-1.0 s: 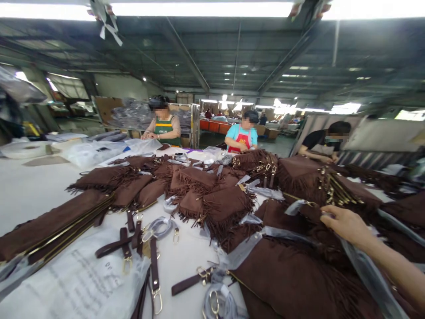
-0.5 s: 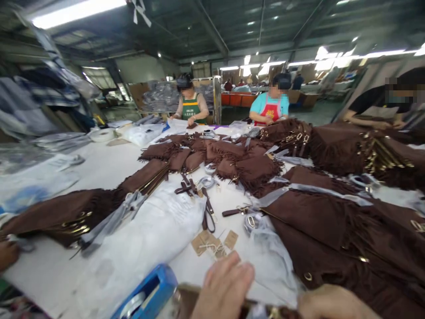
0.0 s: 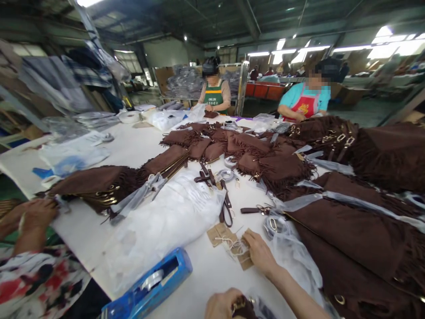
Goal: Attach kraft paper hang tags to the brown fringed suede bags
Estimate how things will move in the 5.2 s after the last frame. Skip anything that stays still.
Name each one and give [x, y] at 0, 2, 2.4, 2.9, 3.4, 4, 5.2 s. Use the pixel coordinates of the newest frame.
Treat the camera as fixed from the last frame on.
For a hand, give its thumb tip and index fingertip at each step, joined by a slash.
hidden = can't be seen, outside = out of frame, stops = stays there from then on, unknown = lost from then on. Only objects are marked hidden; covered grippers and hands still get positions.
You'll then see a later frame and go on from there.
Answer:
brown fringed suede bag: [240, 309] outside outside outside outside outside outside
kraft paper hang tag: [246, 257] [273, 286] [274, 278] [272, 275] stops
left hand: outside/[247, 311] [246, 294]/[249, 294] [246, 286]/[242, 279] [243, 286]/[242, 282] [241, 285]/[243, 281] [241, 281]/[244, 282] [241, 285]/[243, 284]
right hand: [251, 246]/[240, 242] [259, 305]/[249, 307] [254, 282]/[246, 284] [254, 284]/[251, 294] [254, 286]/[251, 295] [253, 285]/[250, 293] [252, 283]/[249, 290]

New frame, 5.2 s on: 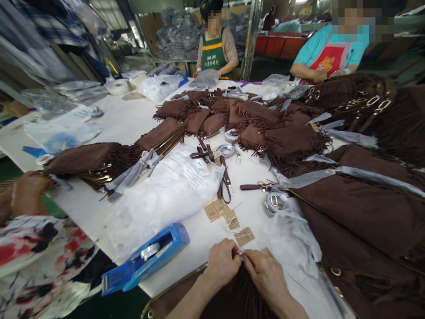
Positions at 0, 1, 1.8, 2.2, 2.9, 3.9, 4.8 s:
left hand: [236, 256]/[238, 255] [236, 258]/[238, 263] [232, 250]/[237, 257] [240, 262]/[243, 267] [232, 242]/[234, 249] [240, 254]/[242, 259] [239, 245]/[237, 248]
right hand: [247, 255]/[243, 260] [247, 263]/[235, 255] [246, 263]/[242, 258] [248, 268]/[242, 260] [240, 255]/[239, 264] [245, 250]/[243, 256] [256, 263]/[246, 253]

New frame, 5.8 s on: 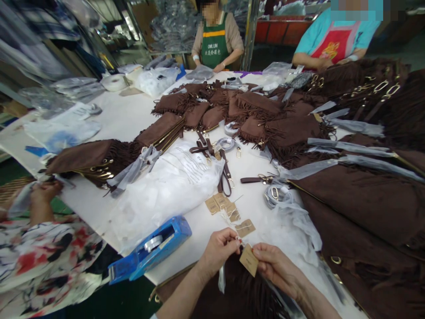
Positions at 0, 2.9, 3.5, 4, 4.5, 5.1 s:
brown fringed suede bag: [407, 155] outside [329, 236] [225, 276] [204, 296] [213, 289]
kraft paper hang tag: [244, 228] hidden hidden hidden [243, 229] [269, 237]
right hand: [253, 250]/[255, 256] outside unknown

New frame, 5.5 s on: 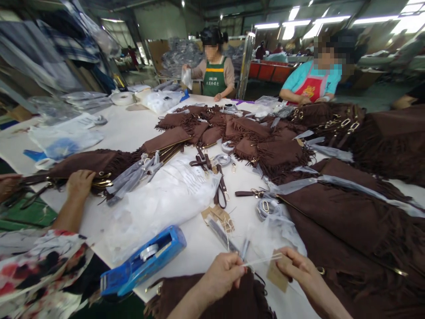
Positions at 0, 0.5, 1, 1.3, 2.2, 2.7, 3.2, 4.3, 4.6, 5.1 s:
brown fringed suede bag: [209, 299] [206, 295] [212, 300] [216, 306] [215, 312] [215, 312] [214, 313] [215, 314] stops
kraft paper hang tag: [278, 274] [268, 280] [269, 280] [268, 283] [270, 291] [268, 289] [268, 289] hidden hidden hidden
left hand: [244, 270]/[245, 277] [250, 289]/[251, 301] [251, 287]/[246, 269] [253, 299]/[249, 286] [244, 300]/[250, 291] [245, 300]/[251, 290] [246, 300]/[252, 297] [243, 303]/[246, 303] [244, 303]/[247, 304] [246, 305]/[246, 285]
right hand: [277, 262]/[277, 268] [255, 300]/[246, 291] [266, 286]/[260, 290] [266, 291]/[258, 292] [263, 303]/[256, 295] [263, 300]/[255, 293] [260, 297]/[250, 295] [254, 289]/[246, 294] [254, 299]/[249, 304] [253, 275]/[252, 281]

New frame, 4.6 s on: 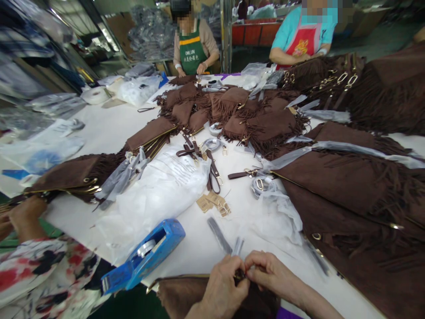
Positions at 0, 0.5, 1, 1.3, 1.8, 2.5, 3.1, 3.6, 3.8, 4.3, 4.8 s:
brown fringed suede bag: [212, 298] [214, 297] [214, 294] [214, 293] [213, 293] [217, 290] [217, 288] [216, 288] [216, 288] [216, 288] [210, 283]
kraft paper hang tag: hidden hidden hidden hidden hidden hidden hidden [258, 279] [255, 279] [253, 270] [244, 265]
left hand: [242, 279]/[245, 279] [244, 280]/[243, 263] [244, 264]/[245, 268] [243, 259]/[246, 267] [241, 256]/[242, 265] [240, 252]/[242, 256] [239, 257]/[243, 261] [239, 260]/[241, 265] [238, 264]/[238, 270] [238, 275]/[241, 284] [247, 293]/[250, 297]
right hand: [251, 275]/[246, 281] [248, 254]/[248, 259] [247, 242]/[250, 249] [244, 240]/[249, 247] [244, 253]/[243, 256] [267, 271]/[249, 251] [268, 263]/[258, 254] [256, 269]/[255, 270] [252, 269]/[252, 271] [251, 262]/[252, 265] [247, 256]/[248, 259]

